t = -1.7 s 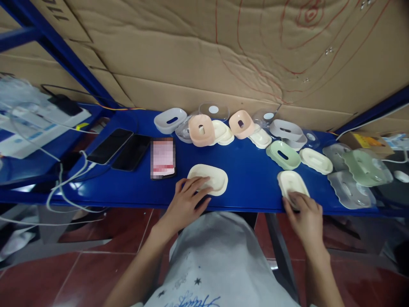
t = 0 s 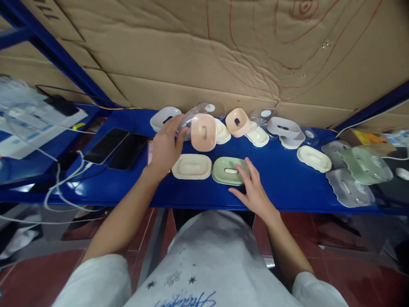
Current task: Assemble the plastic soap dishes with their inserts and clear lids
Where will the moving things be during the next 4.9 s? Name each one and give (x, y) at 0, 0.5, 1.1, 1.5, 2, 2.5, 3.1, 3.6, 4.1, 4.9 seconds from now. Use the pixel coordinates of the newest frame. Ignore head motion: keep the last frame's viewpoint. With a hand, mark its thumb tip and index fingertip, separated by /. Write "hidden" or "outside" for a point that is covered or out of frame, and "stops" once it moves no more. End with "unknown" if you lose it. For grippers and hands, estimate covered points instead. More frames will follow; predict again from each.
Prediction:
cream oval insert: (192, 166) (192, 166) (192, 166) (200, 173) (213, 181) (213, 178) hidden hidden hidden hidden
green soap dish: (231, 171) (232, 171) (230, 174) (280, 163) stops
clear plastic lid: (190, 120) (233, 168) (231, 172) (281, 161) (286, 159) stops
peach soap dish: (203, 132) (203, 132) (203, 132) (203, 132) (225, 158) (214, 176) (209, 176) (210, 178) (211, 179) (212, 181)
clear plastic lid: hidden hidden hidden hidden (257, 119) (257, 119) (259, 120) (245, 162) (239, 157) (212, 179)
left hand: (187, 131)/(185, 119) (220, 182)/(229, 172) (223, 186)/(227, 171) (215, 186)/(218, 176) (210, 191)/(212, 174) (211, 190)/(215, 180) (209, 186)/(208, 180) (210, 190)/(209, 172) (211, 190)/(205, 167) (211, 193)/(205, 173)
right hand: (232, 188)/(236, 165) (236, 185)/(240, 162) (240, 189)/(239, 169) (267, 176)/(271, 157) (234, 167)/(226, 163) (226, 192)/(216, 187) (252, 126)/(251, 123) (267, 151)/(262, 149) (249, 169)/(248, 155) (230, 194)/(219, 181)

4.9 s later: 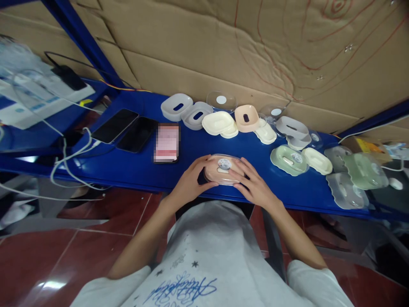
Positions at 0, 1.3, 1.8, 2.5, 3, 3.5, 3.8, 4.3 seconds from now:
peach soap dish: (224, 170) (263, 154) (260, 155) (263, 149) stops
clear plastic lid: (224, 167) (265, 152) (262, 152) (265, 146) stops
clear plastic lid: (221, 101) (225, 105) (226, 105) (230, 166) (234, 163) (242, 157) (238, 159) (224, 170)
cream oval insert: (217, 122) (217, 122) (217, 122) (217, 122) (217, 122) (220, 138) (219, 172) (222, 174)
left hand: (218, 182)/(215, 162) (214, 110)/(215, 98) (212, 102)/(214, 104) (212, 157)/(215, 143) (205, 141)/(205, 123) (208, 152)/(214, 148) (210, 187)/(209, 176) (215, 187)/(218, 164)
right hand: (236, 186)/(228, 172) (256, 175)/(258, 158) (255, 175)/(258, 160) (235, 182)/(230, 169) (236, 178)/(235, 163) (248, 174)/(248, 158) (244, 175)/(243, 159) (230, 188)/(222, 175)

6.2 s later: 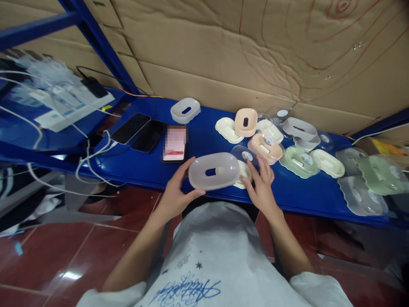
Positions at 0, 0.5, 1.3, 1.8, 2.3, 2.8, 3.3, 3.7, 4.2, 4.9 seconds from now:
clear plastic lid: (245, 156) (245, 156) (245, 156) (245, 156) (245, 156) (245, 156) (237, 154) (216, 169) (219, 168) (220, 169)
cream oval insert: (242, 175) (234, 184) (233, 181) (223, 186) (221, 187) (222, 177) hidden hidden hidden hidden
gray soap dish: (214, 171) (233, 170) (232, 167) (225, 172) (222, 172) stops
left hand: (206, 188)/(194, 158) (224, 186)/(223, 158) (228, 184)/(228, 163) (217, 192)/(221, 168) (218, 194)/(221, 168) (216, 191)/(224, 171) (215, 190)/(215, 160) (217, 189)/(217, 160) (217, 189)/(217, 159) (217, 188)/(216, 162)
right hand: (244, 178)/(246, 161) (252, 175)/(249, 161) (241, 187)/(249, 161) (237, 189)/(229, 179) (236, 189)/(227, 181) (235, 191)/(227, 181) (249, 170)/(246, 157) (229, 190)/(223, 176) (232, 187)/(224, 173) (234, 186)/(221, 176)

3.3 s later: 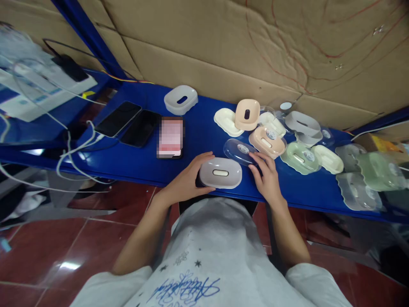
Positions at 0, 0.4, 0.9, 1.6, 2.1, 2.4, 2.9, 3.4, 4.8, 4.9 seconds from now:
clear plastic lid: (241, 151) (219, 168) (222, 167) (221, 168) (207, 125) (207, 109) (203, 111) stops
gray soap dish: (220, 172) (219, 171) (221, 170) (221, 171) (207, 128) (207, 112) (203, 114) stops
cream oval insert: (228, 122) (228, 122) (228, 122) (228, 122) (228, 121) (232, 137) (218, 167) (217, 175) (219, 180) (219, 181)
peach soap dish: (247, 114) (247, 114) (247, 114) (247, 114) (247, 114) (247, 114) (235, 125) (224, 161) (221, 165) (221, 164)
left hand: (215, 187)/(215, 156) (217, 187)/(218, 156) (217, 186)/(218, 155) (217, 186)/(216, 158) (206, 140)/(202, 128) (214, 130)/(221, 119) (213, 180)/(214, 177) (214, 177)/(220, 159) (211, 179)/(215, 165) (212, 180)/(215, 165)
right hand: (251, 167)/(248, 153) (229, 187)/(224, 173) (233, 185)/(226, 171) (235, 184)/(222, 174) (231, 144)/(230, 128) (232, 150)/(229, 147) (228, 140)/(227, 129) (233, 176)/(217, 171) (225, 183)/(219, 174) (225, 183)/(219, 173)

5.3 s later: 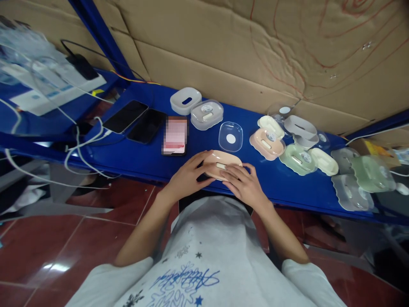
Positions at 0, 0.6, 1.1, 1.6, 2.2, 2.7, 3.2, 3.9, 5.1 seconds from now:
peach soap dish: (267, 144) (267, 144) (267, 144) (267, 144) (263, 141) (251, 129) stops
clear plastic lid: (268, 141) (268, 141) (268, 141) (268, 141) (265, 138) (253, 126) stops
peach soap dish: (222, 165) (222, 166) (224, 166) (226, 165) (238, 121) (240, 111) stops
clear plastic lid: (231, 136) (245, 135) (228, 160) (225, 163) (239, 119) (241, 108) stops
cream oval insert: (271, 127) (271, 127) (271, 127) (271, 127) (271, 127) (272, 127) (262, 162) (235, 176) hidden
gray soap dish: (186, 101) (186, 101) (186, 101) (186, 101) (186, 101) (187, 98) (186, 89) (235, 162) (233, 159)
gray soap dish: (300, 126) (300, 126) (300, 126) (300, 126) (300, 126) (300, 126) (300, 126) (300, 126) (292, 123)
left hand: (213, 177)/(219, 165) (213, 180)/(215, 166) (213, 179)/(219, 158) (215, 178)/(215, 160) (234, 135)/(237, 125) (184, 112)/(184, 103) (187, 101)/(179, 95) (229, 181)/(232, 172) (221, 173)/(226, 169)
right hand: (225, 182)/(219, 174) (256, 141)/(250, 143) (249, 164)/(247, 152) (230, 181)/(222, 167) (255, 157)/(262, 142) (264, 143)/(269, 132) (254, 171)/(253, 167) (243, 181)/(242, 164) (281, 134)/(281, 127)

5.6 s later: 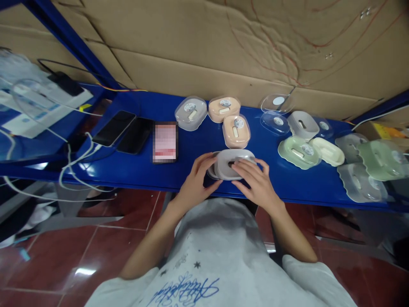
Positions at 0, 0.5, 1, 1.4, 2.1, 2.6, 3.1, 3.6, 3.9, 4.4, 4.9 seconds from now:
gray soap dish: (217, 166) (224, 163) (223, 163) (228, 169) (228, 170) (229, 171) (229, 169) (239, 162) (273, 119) (263, 119) (263, 119)
gray soap dish: (235, 164) (257, 149) stops
clear plastic lid: (275, 123) (275, 123) (273, 121) (268, 123) (228, 166) (230, 169) (229, 167) (240, 159) (273, 116) (263, 116) (263, 116)
gray scalloped soap dish: (303, 125) (303, 125) (303, 125) (303, 125) (303, 125) (303, 125) (303, 125) (303, 125) (298, 124) (295, 124) (293, 121)
left hand: (219, 179)/(218, 158) (216, 177)/(218, 173) (216, 176)/(217, 174) (220, 182)/(221, 179) (220, 183)/(219, 157) (221, 184)/(221, 163) (220, 184)/(222, 165) (220, 184)/(217, 157) (219, 181)/(223, 166) (219, 180)/(224, 174) (220, 179)/(224, 174)
right hand: (234, 181)/(227, 168) (264, 162)/(260, 154) (273, 128)/(279, 114) (266, 134)/(270, 118) (236, 181)/(230, 164) (235, 187)/(230, 171) (238, 186)/(230, 168) (250, 177)/(250, 162) (273, 126)/(274, 109) (291, 118)/(294, 112) (279, 126)/(280, 117)

